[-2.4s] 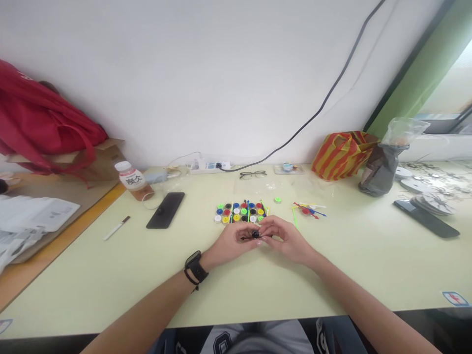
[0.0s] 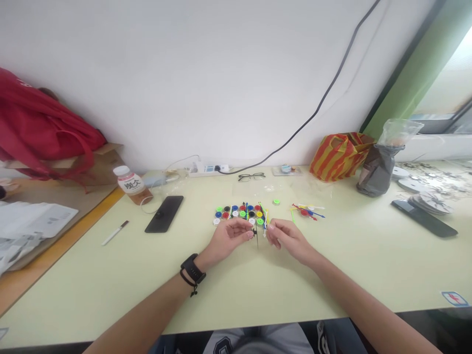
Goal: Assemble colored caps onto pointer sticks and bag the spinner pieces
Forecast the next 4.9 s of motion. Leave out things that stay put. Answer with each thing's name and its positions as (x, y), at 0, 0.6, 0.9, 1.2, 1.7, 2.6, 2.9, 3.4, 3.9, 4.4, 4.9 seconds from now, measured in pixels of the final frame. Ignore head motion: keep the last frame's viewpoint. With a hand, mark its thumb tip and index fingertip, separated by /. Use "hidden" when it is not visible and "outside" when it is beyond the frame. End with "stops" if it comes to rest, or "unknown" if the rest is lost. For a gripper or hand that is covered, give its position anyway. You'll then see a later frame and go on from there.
black round cap: (254, 232) (255, 232) (254, 229) (255, 232) (254, 232) (255, 232) (254, 232) (255, 231) (257, 234) (277, 222) hidden
black pointer stick: (257, 234) (257, 233) (257, 233) (257, 234) (257, 233) (257, 233) (257, 233) (257, 232) (259, 237) (280, 224) hidden
right hand: (269, 226)/(276, 243) (262, 237)/(261, 211) (266, 232)/(283, 251) (264, 234)/(265, 233) (263, 237)/(266, 205) (263, 236)/(260, 225) (264, 236)/(264, 222) (264, 235)/(263, 224) (259, 238)/(264, 245) (277, 219)/(288, 230) (301, 220)/(306, 230)

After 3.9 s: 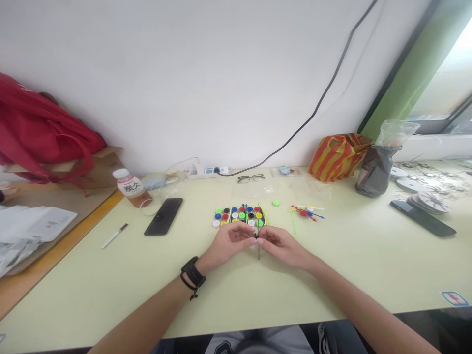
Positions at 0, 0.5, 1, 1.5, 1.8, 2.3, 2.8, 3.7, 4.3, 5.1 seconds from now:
black round cap: (257, 236) (277, 224) hidden hidden hidden hidden (311, 215) stops
black pointer stick: (259, 239) (280, 226) hidden hidden hidden hidden (313, 215) stops
green round cap: (275, 203) (275, 203) (275, 203) (275, 203) (275, 203) (275, 203) (275, 203) (275, 203) (278, 207) (258, 258)
green pointer stick: (292, 220) (292, 220) (292, 220) hidden hidden hidden hidden hidden hidden (274, 253)
left hand: (256, 241)/(254, 234) (259, 243)/(258, 238) (255, 238)/(253, 240) (256, 239)/(253, 241) (256, 239)/(253, 241) (257, 240)/(254, 242) (257, 241)/(254, 243) (261, 251)/(259, 250) (262, 252)/(259, 251) (264, 267)/(260, 256)
right hand: (258, 240)/(264, 247) (277, 221)/(288, 232) (301, 221)/(306, 231) (306, 214)/(311, 222) (307, 212)/(313, 221) (305, 216)/(302, 217) (290, 216)/(288, 218) (286, 220)/(279, 215) (287, 218)/(285, 220) (277, 261)/(277, 262)

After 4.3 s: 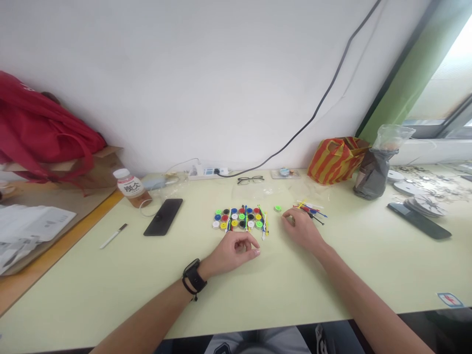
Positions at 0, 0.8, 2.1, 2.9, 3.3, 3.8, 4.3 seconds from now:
green round cap: (277, 208) (258, 259) (253, 242) (253, 241) (253, 245) (257, 240) (255, 233)
green pointer stick: hidden (274, 254) (250, 243) (253, 242) (254, 245) (256, 246) (257, 237)
left hand: (261, 253)/(258, 252) (263, 268)/(259, 257) (261, 247)/(261, 244) (259, 247)/(259, 242) (254, 249)/(254, 248) (259, 246)/(260, 243) (254, 239)/(251, 232)
right hand: (286, 220)/(284, 221) (276, 262)/(277, 263) (259, 245)/(259, 243) (260, 245)/(262, 248) (259, 243)/(261, 244) (263, 235)/(261, 229) (267, 237)/(269, 206)

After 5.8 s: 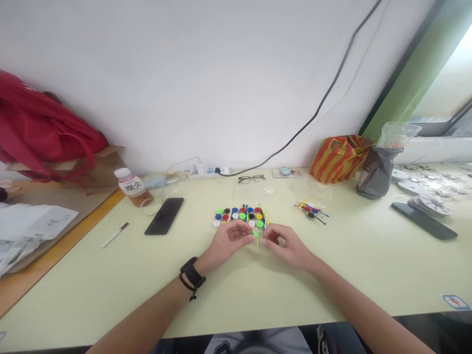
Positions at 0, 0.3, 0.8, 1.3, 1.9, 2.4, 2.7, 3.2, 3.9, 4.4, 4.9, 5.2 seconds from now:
black round cap: (311, 215) hidden hidden hidden (276, 271) (278, 271) (282, 267) (282, 269) (277, 260) stops
black pointer stick: (313, 215) (313, 215) hidden hidden (276, 271) (280, 272) (282, 267) (282, 268) (277, 259) stops
green round cap: (255, 234) (246, 223) (249, 225) (243, 226) (255, 249) (253, 246) (253, 249) (255, 251) (256, 252) (253, 249) stops
green pointer stick: (257, 236) (247, 223) (249, 226) (243, 225) (255, 249) (253, 245) (253, 249) (256, 250) (256, 251) (253, 248) stops
red spinner with pointer: (307, 208) (302, 219) (295, 237) (286, 256) (264, 268) (265, 271) (270, 270) (270, 273) (263, 259) stops
blue spinner with pointer: (315, 210) (315, 210) hidden hidden (269, 263) (264, 262) (268, 261) (269, 264) (266, 255) (268, 250) stops
yellow spinner with pointer: (303, 205) (300, 215) (293, 232) (286, 252) (253, 265) (251, 264) (251, 264) (251, 261) (249, 257) stops
white spinner with pointer: (313, 205) (307, 214) (298, 230) (289, 246) (263, 259) (262, 256) (265, 257) (263, 260) (262, 251) (261, 245) stops
small clear plastic bag: (302, 192) (302, 192) (302, 192) (302, 192) (302, 192) (302, 192) (302, 192) (302, 192) (302, 192) (294, 192) (289, 193) (284, 184)
left hand: (254, 239)/(251, 231) (244, 226)/(245, 220) (241, 228)/(248, 219) (249, 228)/(252, 224) (260, 254)/(262, 249) (257, 250)/(263, 245) (258, 253)/(259, 252) (263, 266)/(265, 248) (263, 266)/(270, 247) (262, 265)/(268, 243) (253, 247)/(258, 236) (244, 222)/(248, 213)
right hand: (263, 241)/(269, 245) (284, 219)/(283, 212) (302, 221)/(298, 208) (297, 269)/(283, 251) (275, 276)/(264, 257) (279, 277)/(266, 270) (284, 273)/(272, 268) (282, 273)/(272, 267) (273, 262)/(267, 247) (288, 195)/(287, 192) (281, 196)/(274, 189) (287, 179)/(281, 178)

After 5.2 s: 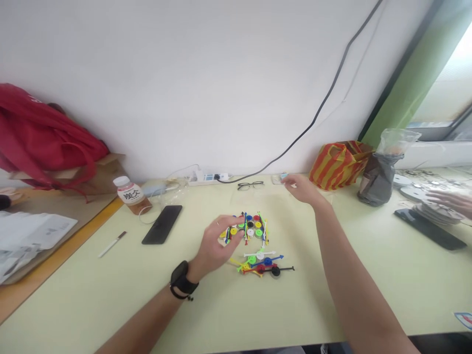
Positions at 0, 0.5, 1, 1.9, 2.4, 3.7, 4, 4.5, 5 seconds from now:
small clear plastic bag: (284, 192) (253, 202) (256, 207) (249, 219) (244, 185) (240, 202) (245, 194) (244, 208) (241, 205)
left hand: (242, 232)/(246, 223) (258, 190)/(257, 184) (258, 206)/(247, 212) (241, 207)/(236, 207) (231, 180)/(232, 183) (237, 197)/(236, 200) (238, 189)/(246, 185) (249, 203)/(261, 196) (254, 204)/(260, 177)
right hand: (288, 186)/(281, 185) (268, 192)/(257, 189) (267, 191)/(258, 185) (267, 206)/(265, 207) (262, 208)/(250, 186) (247, 187)/(248, 188) (249, 189)/(249, 182) (250, 221)/(239, 214) (251, 203)/(239, 195)

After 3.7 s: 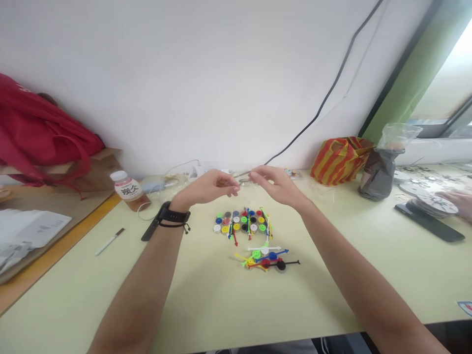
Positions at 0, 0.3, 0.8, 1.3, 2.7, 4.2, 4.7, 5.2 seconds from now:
green round cap: (257, 255) (257, 255) (257, 255) (257, 255) (257, 255) (257, 255) (257, 255) (266, 242)
green pointer stick: (257, 254) (257, 254) (257, 254) (257, 254) (257, 254) (257, 254) (257, 254) (265, 242)
white spinner with pointer: (265, 250) (265, 250) (265, 250) (265, 250) (264, 250) (252, 190) (231, 205) (228, 204)
left hand: (241, 191)/(239, 194) (242, 183)/(249, 180) (254, 196)/(265, 190) (258, 197)/(265, 170) (245, 206)/(247, 183) (243, 200)/(259, 189) (235, 190)/(248, 185) (230, 187)/(245, 183)
right hand: (251, 180)/(252, 181) (253, 182)/(252, 176) (255, 214)/(242, 208) (256, 196)/(242, 189) (260, 251)/(254, 250) (268, 189)/(266, 186) (262, 225)/(260, 225) (263, 238)/(247, 241)

